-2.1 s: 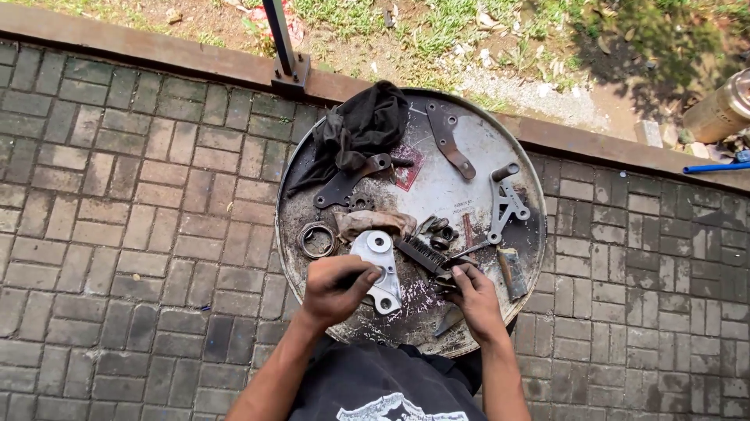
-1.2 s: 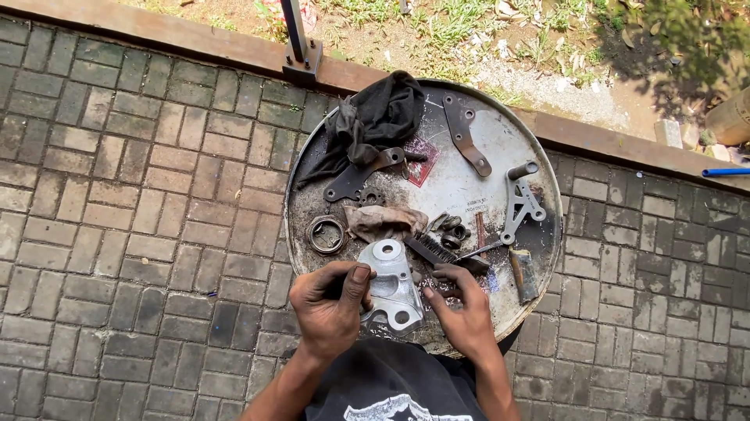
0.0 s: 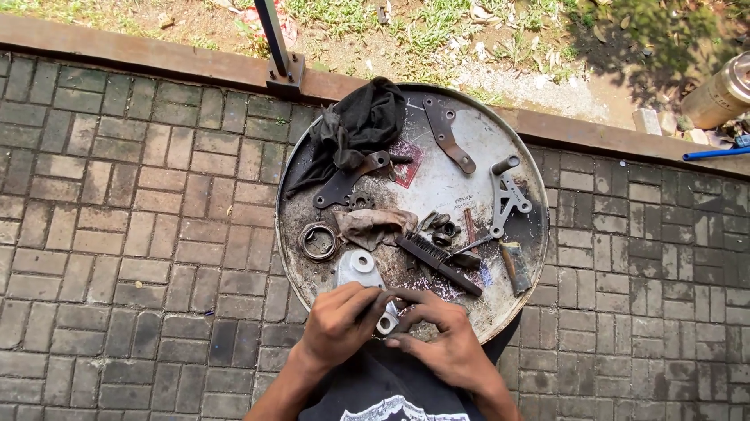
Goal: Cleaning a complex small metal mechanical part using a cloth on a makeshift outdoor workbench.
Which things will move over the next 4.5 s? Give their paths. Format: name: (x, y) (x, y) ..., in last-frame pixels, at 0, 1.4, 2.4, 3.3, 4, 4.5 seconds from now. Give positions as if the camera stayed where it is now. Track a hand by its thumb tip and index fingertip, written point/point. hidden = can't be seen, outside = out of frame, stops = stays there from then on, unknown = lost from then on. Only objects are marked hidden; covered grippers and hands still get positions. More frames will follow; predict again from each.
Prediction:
silver cast metal bracket: (364, 284) (355, 322) (354, 307) (389, 317) (390, 305) (395, 316)
left hand: (386, 299)/(381, 295) (339, 265)/(350, 280) (372, 293)/(365, 282) (397, 300)/(389, 302) (379, 273)/(381, 288) (383, 269)/(389, 279)
right hand: (387, 342)/(398, 336) (436, 229)/(433, 218) (411, 258)/(407, 236) (402, 308)/(391, 286) (395, 293)/(385, 275) (389, 286)/(384, 271)

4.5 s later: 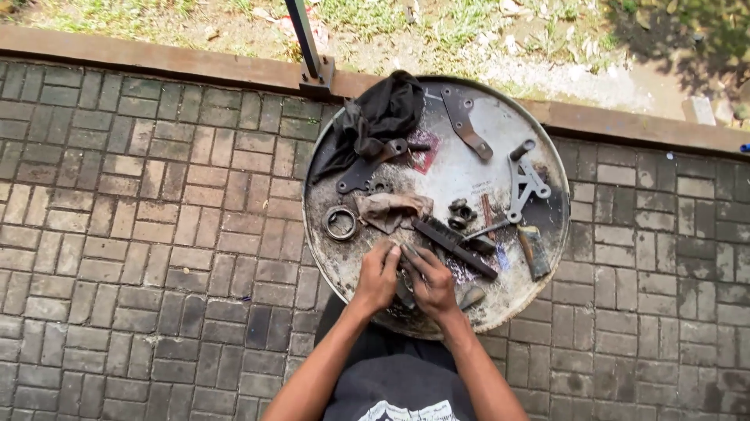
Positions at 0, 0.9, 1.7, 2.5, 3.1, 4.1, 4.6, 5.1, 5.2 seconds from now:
silver cast metal bracket: (404, 284) (403, 290) (407, 291) (403, 293) (395, 252) (406, 253) stops
left hand: (397, 246)/(404, 257) (409, 266)/(416, 257) (416, 265)/(418, 253) (416, 260)/(418, 255) (379, 221)/(384, 216) (405, 239)/(401, 215) (402, 241)/(409, 215) stops
right hand: (404, 264)/(400, 250) (424, 271)/(416, 270) (428, 260)/(420, 258) (417, 269)/(412, 266) (408, 264)/(409, 249) (424, 255)/(415, 248) (416, 260)/(407, 254) (410, 254)/(409, 253) (410, 254)/(409, 253)

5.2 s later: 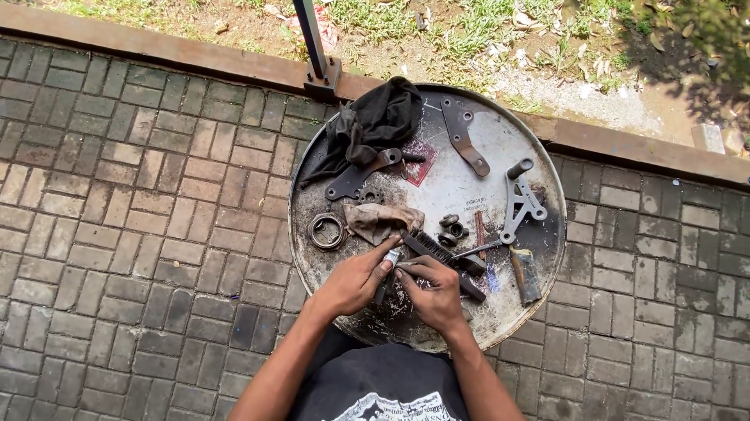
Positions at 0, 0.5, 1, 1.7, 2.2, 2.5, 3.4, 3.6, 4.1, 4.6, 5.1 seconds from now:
silver cast metal bracket: (387, 271) (388, 275) (391, 270) (395, 265) (405, 276) (409, 285) (400, 278) (403, 277) (412, 274) (413, 303) (405, 324)
threaded metal slide pin: hidden hidden hidden hidden hidden hidden (375, 286) (376, 282) (388, 271) (397, 322) (380, 338)
threaded metal slide pin: (404, 270) (402, 274) (401, 272) hidden hidden hidden (418, 274) (423, 269) (445, 265) hidden hidden
left hand: (390, 256)/(400, 233) (398, 278)/(395, 247) (386, 293)/(397, 247) (385, 281)/(394, 240) (388, 290)/(402, 252) (390, 291)/(406, 252) (390, 299)/(341, 246) (414, 315)/(369, 250) (425, 310)/(394, 251) (420, 339)/(395, 309) (416, 370)/(378, 322)
right hand: (395, 271)/(393, 269) (397, 285)/(393, 280) (403, 284)/(398, 283) (405, 278)/(392, 265) (420, 297)/(408, 291) (412, 294)/(401, 294) (423, 283)/(408, 274) (428, 278)/(418, 268) (444, 287)/(428, 260) (454, 335)/(432, 285) (434, 356)/(411, 320)

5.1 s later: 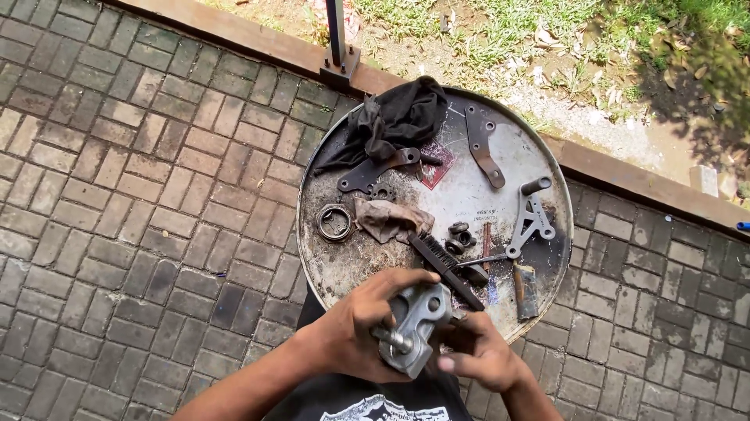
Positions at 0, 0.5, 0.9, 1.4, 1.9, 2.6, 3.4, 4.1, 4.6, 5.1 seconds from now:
silver cast metal bracket: (415, 326) (403, 306) (402, 319) (402, 269) (417, 312) (419, 291) (388, 283) (441, 341) (398, 277) (407, 339)
threaded metal slide pin: (391, 338) (378, 302) (375, 338) (376, 296) (384, 297) (396, 299) (360, 297) (427, 306) (350, 293) (333, 329)
left hand: (423, 374)/(392, 322) (415, 347)/(383, 293) (381, 329)/(406, 298) (367, 242)/(401, 273) (419, 318)/(430, 286) (392, 373)/(378, 329) (389, 347)/(398, 256) (384, 290)/(369, 237) (376, 291)/(406, 280) (379, 341)/(402, 297)
right hand: (438, 362)/(417, 323) (445, 312)/(448, 307) (448, 352)/(414, 307) (423, 297)/(417, 298) (407, 294)/(411, 319) (471, 287)/(448, 298) (407, 312)/(390, 343) (455, 290)/(438, 311) (423, 314)/(419, 350) (405, 308)/(401, 325)

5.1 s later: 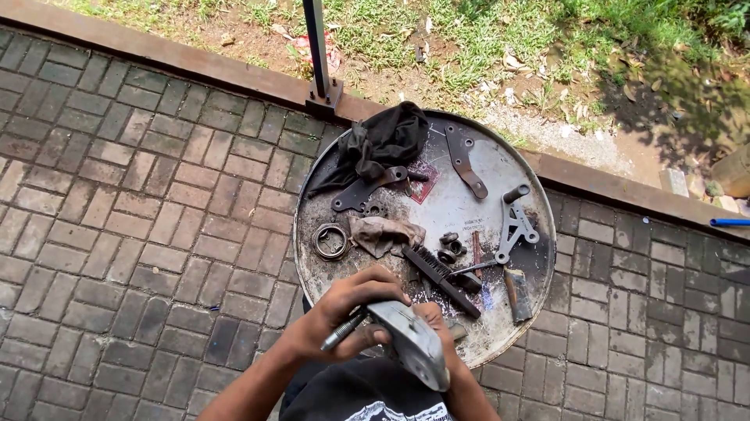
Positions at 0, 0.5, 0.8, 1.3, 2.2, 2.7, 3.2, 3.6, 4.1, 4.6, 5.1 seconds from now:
silver cast metal bracket: (411, 343) (313, 288) (339, 276) (354, 285) (376, 272) (357, 247) (344, 245) (359, 254) (384, 277) (404, 290) (395, 288)
threaded metal slide pin: (343, 332) hidden hidden hidden (338, 305) (322, 289) (325, 301) (333, 304) (353, 327) (372, 338) (366, 314)
threaded metal slide pin: hidden (464, 297) (431, 294) hidden hidden hidden hidden hidden hidden hidden (453, 327)
left hand: (387, 339)/(404, 298) (315, 269)/(350, 267) (361, 264)/(376, 264) (369, 263)/(390, 272) (373, 287)/(361, 254) (353, 279)/(335, 228) (346, 279)/(311, 236) (351, 280)/(331, 242) (373, 305)/(359, 266) (395, 317)/(380, 275) (385, 310)/(376, 270)
right hand: (407, 317)/(404, 334) (477, 274)/(463, 282) (419, 297)/(416, 311) (414, 304)/(399, 320) (426, 312)/(430, 296) (403, 328)/(412, 319) (344, 303)/(362, 285) (367, 306)/(366, 311) (380, 332)/(381, 319) (392, 357)/(411, 333) (453, 325)/(450, 319)

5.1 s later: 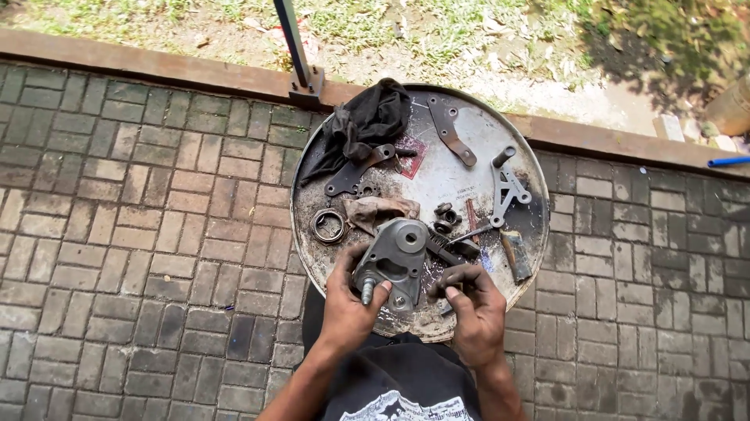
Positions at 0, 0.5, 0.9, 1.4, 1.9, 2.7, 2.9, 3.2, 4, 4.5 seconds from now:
silver cast metal bracket: (393, 262) (387, 264) (390, 272) (393, 280) (389, 276) (401, 279) stops
threaded metal slide pin: (368, 290) (366, 290) (368, 296) (376, 305) (374, 302) (400, 316) (401, 317) (395, 314) (382, 306) (387, 308)
threaded metal slide pin: (451, 291) (444, 275) (443, 279) (429, 269) (426, 263) (436, 276) (430, 271) (433, 272) (424, 270) (427, 271)
left hand: (385, 284)/(372, 248) (384, 284)/(366, 251) (389, 289)/(369, 259) (394, 296)/(377, 267) (390, 295)/(376, 266) (403, 300)/(390, 271) stops
right hand: (451, 289)/(448, 284) (456, 286)/(463, 277) (458, 280)/(472, 275) (439, 268)/(438, 256) (431, 274)/(436, 273) (424, 273)/(434, 246) (423, 271)/(423, 264) (428, 284)/(430, 258) (472, 290)/(463, 248) (427, 288)/(450, 254)

